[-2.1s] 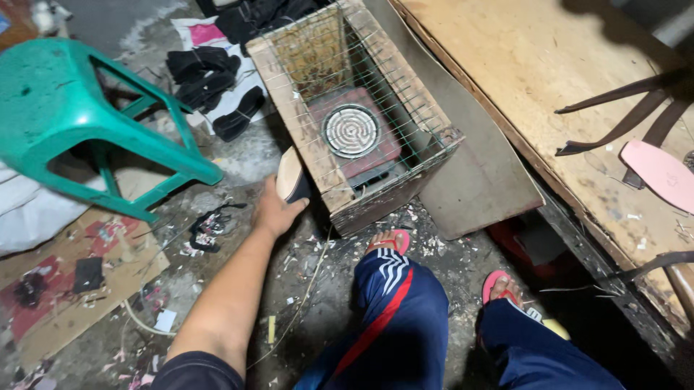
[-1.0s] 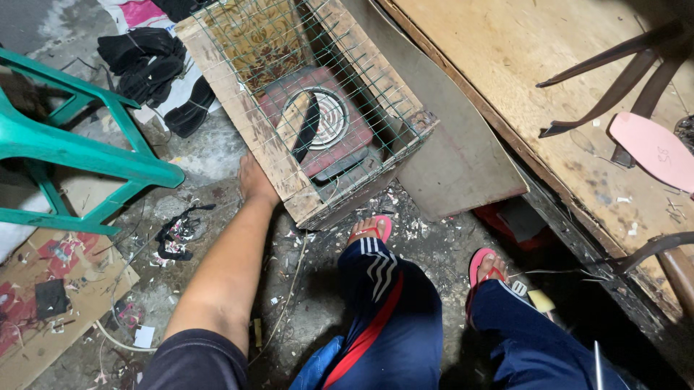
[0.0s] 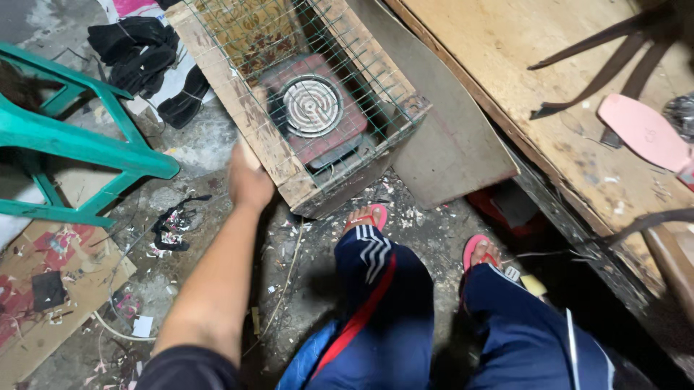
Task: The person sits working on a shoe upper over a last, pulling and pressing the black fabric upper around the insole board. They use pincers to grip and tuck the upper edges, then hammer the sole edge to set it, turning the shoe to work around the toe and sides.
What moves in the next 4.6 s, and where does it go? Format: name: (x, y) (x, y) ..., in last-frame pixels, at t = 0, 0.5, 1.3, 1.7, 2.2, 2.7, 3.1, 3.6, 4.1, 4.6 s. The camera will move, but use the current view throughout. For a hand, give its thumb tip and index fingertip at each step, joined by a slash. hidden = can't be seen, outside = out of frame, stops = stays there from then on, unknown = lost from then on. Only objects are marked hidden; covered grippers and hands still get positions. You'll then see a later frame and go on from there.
black shoe upper with pink insole on a last: (255, 135) (216, 304) outside outside outside outside outside outside outside outside
left hand: (279, 148)/(241, 133) (163, 303)/(211, 264) (286, 317)/(329, 309) (358, 389)/(376, 380) outside (421, 339)/(430, 343) outside/(451, 388) outside outside outside

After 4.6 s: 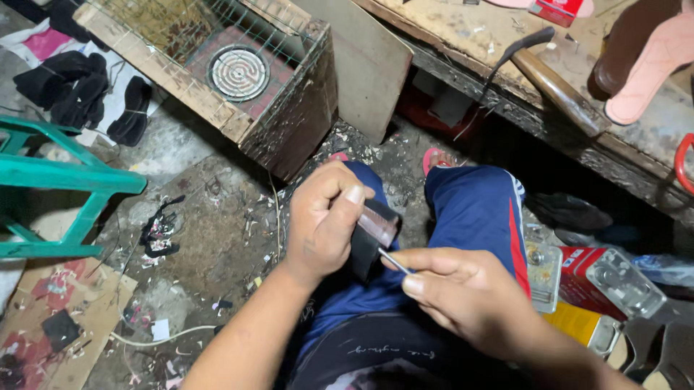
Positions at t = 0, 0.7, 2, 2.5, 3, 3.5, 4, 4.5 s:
black shoe upper with pink insole on a last: (372, 235) (398, 226) (386, 246) (405, 263) (405, 267) (401, 264) (407, 272) (405, 269)
thin metal blade tool: (396, 263) (437, 268) (425, 227) (453, 212) (525, 177) (441, 210) (437, 224) (444, 220)
left hand: (360, 198)/(361, 196) (425, 241)/(390, 194) (401, 226)/(387, 167) (431, 248)/(440, 189) (441, 240)/(443, 192) (421, 238)/(432, 195) (411, 239)/(434, 211) (413, 235)/(432, 205)
right hand: (412, 279)/(387, 264) (440, 260)/(430, 278) (430, 246)/(421, 241) (457, 224)/(457, 215) (516, 205)/(517, 191) (443, 213)/(440, 207) (443, 225)/(440, 213) (455, 230)/(445, 225)

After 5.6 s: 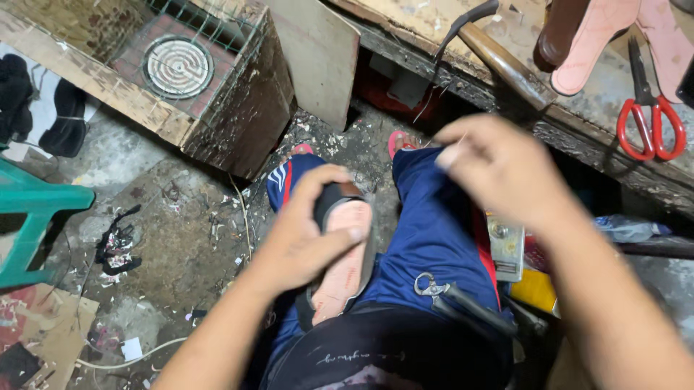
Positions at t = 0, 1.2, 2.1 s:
black shoe upper with pink insole on a last: (342, 251) (280, 193) (352, 222)
thin metal blade tool: (436, 144) (523, 31) (523, 31)
metal lasting pincers: (455, 300) (442, 295) (413, 284)
left hand: (357, 234)/(345, 172) (308, 225)/(252, 138) (366, 242)/(332, 172)
right hand: (454, 160)/(454, 139) (451, 311)/(467, 278) (425, 324)/(388, 259)

